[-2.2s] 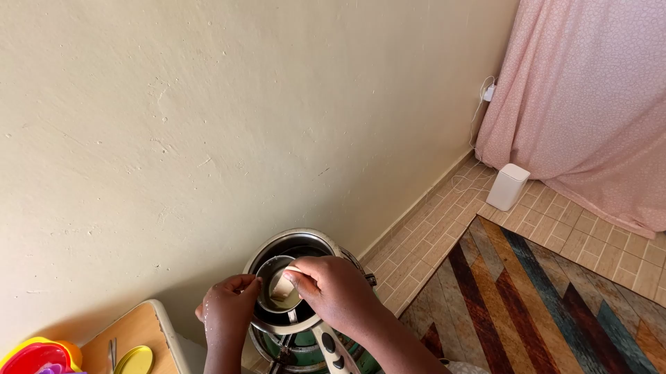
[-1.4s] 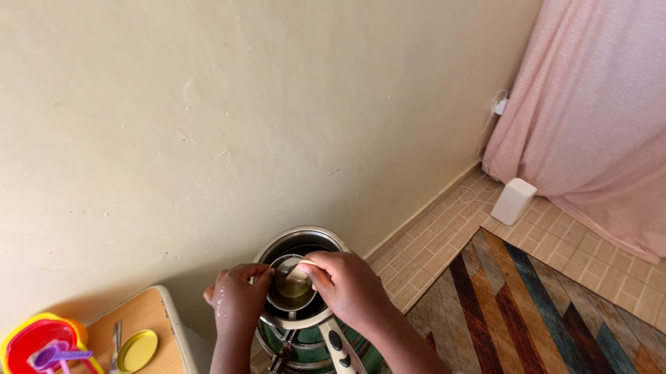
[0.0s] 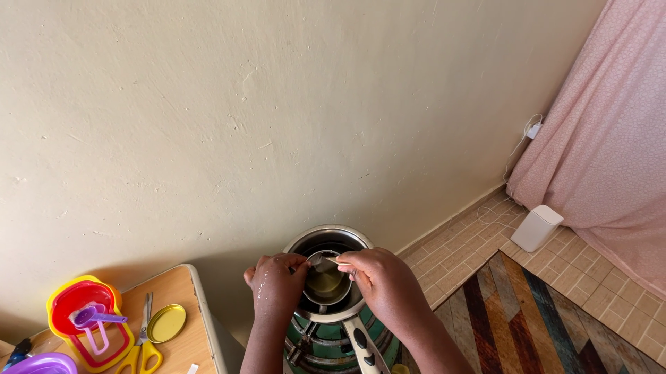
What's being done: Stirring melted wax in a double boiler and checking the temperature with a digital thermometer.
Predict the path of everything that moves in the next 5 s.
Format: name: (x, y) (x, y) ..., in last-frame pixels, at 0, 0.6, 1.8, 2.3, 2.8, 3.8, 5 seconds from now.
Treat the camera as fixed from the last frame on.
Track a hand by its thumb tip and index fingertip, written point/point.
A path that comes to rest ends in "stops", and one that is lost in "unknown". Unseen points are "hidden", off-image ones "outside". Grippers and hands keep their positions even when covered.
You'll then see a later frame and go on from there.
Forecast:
wooden stirring stick: (335, 262) (338, 271) (342, 274) (340, 260) (338, 270) stops
right hand: (355, 269)/(338, 257) (344, 261)/(355, 281) (355, 262)/(355, 280) (365, 265)/(349, 254) (347, 262)/(358, 284) (344, 265)/(365, 289) (347, 261)/(358, 286)

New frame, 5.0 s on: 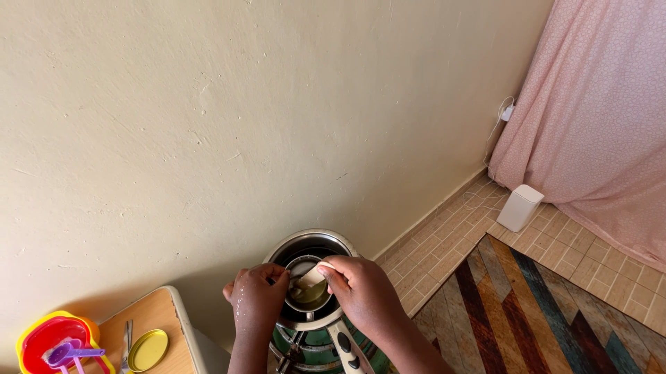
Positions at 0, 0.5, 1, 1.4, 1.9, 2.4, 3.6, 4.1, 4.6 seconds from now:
wooden stirring stick: (313, 276) (321, 264) (321, 279) (319, 264) (320, 282) (317, 266) (318, 265) (317, 283) (323, 277)
right hand: (321, 266)/(334, 290) (334, 260)/(330, 268) (328, 270)/(341, 292) (344, 267)/(327, 260) (327, 270)/(336, 290) (340, 270)/(325, 260) (331, 267)/(324, 268) (323, 271)/(341, 294) (331, 268)/(338, 288)

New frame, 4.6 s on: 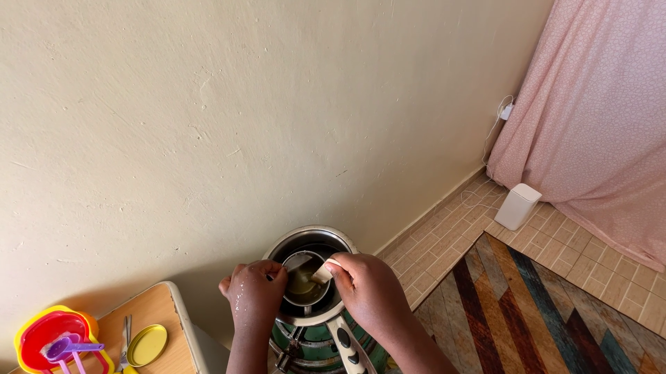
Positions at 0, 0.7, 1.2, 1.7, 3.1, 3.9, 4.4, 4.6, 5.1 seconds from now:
wooden stirring stick: (324, 272) (314, 257) (321, 252) (318, 259) (314, 252) (315, 259) (315, 266) stops
left hand: (281, 271)/(286, 279) (285, 266)/(289, 265) (289, 255)/(296, 258) (295, 262)/(296, 257) (289, 264)/(279, 261) unknown
right hand: (331, 264)/(338, 284) (324, 259)/(317, 251) (327, 244)/(333, 255) (312, 242)/(324, 256) (310, 241)/(317, 254) (313, 248)/(316, 253) (316, 250)/(312, 253) (312, 247)/(311, 252) (311, 243)/(312, 252)

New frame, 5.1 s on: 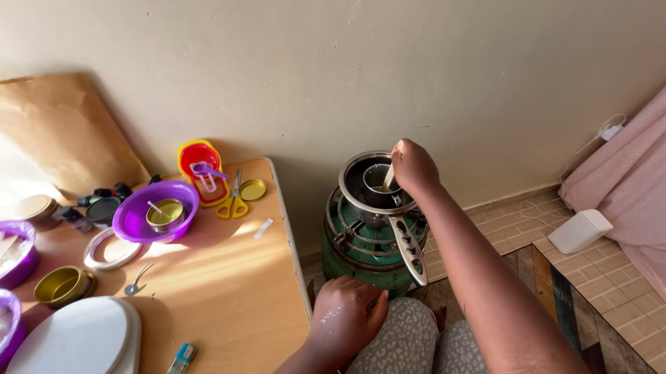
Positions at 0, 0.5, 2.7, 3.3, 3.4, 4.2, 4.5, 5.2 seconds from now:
wooden stirring stick: (391, 169) (392, 168) (392, 171) (381, 179) (378, 181) (391, 171) stops
black digital probe thermometer: hidden hidden outside (331, 154) (338, 151) (352, 155) (351, 158) (347, 167)
left hand: (385, 293)/(368, 315) (173, 279)/(173, 287) outside (325, 153)/(317, 145) (329, 150)/(322, 143) (353, 161)/(353, 147) (349, 163)/(353, 151) (336, 173)/(337, 156)
right hand: (397, 150)/(394, 160) (401, 152)/(395, 159) (399, 155)/(396, 159) (386, 163)/(383, 168) (383, 166)/(380, 172) (397, 157)/(393, 160) stops

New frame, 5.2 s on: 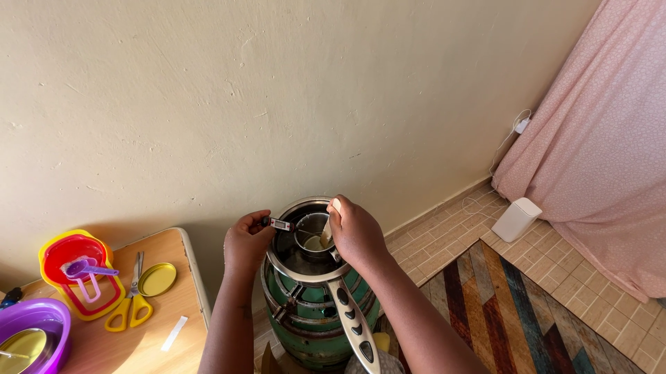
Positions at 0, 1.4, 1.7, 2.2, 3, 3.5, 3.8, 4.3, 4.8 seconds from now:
black digital probe thermometer: (281, 224) (271, 231) (272, 233) (275, 228) (269, 228) stops
left hand: (269, 235)/(267, 213) (266, 239)/(259, 227) (263, 240)/(258, 226) (266, 233)/(259, 219) (257, 233)/(253, 218) (256, 231)/(250, 217) (258, 230)/(250, 216) stops

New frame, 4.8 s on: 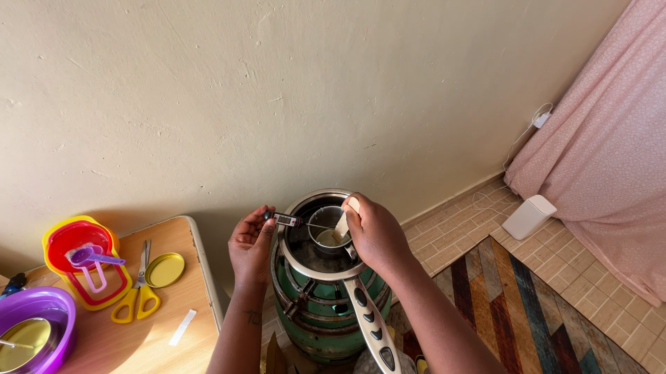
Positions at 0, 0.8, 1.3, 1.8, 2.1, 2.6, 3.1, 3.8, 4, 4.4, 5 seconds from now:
wooden stirring stick: (344, 220) (335, 223) (337, 221) (329, 226) (331, 229) (325, 230) (316, 228) (304, 235) (308, 236) (310, 230) (315, 229)
black digital probe thermometer: (286, 219) (294, 217) (294, 217) (294, 217) (294, 217) (298, 212) (319, 200) (382, 202) (373, 209) (374, 215) (361, 212)
left hand: (274, 220)/(264, 206) (288, 223)/(273, 202) (339, 219)/(333, 214) (323, 216)/(325, 217) (312, 219)/(324, 218) (308, 221)/(320, 224) (297, 224)/(312, 222) (274, 229)/(283, 226) (280, 230)/(289, 225) (297, 220)/(307, 215) (307, 219)/(315, 225)
right hand: (351, 208)/(343, 210) (335, 216)/(324, 205) (346, 218)/(339, 229) (340, 227)/(341, 239) (316, 187)/(301, 187) (303, 220)/(273, 213) (299, 200)/(288, 188) (381, 197)/(384, 184) (373, 206)/(374, 190) (372, 213)/(374, 194) (358, 214)/(347, 196)

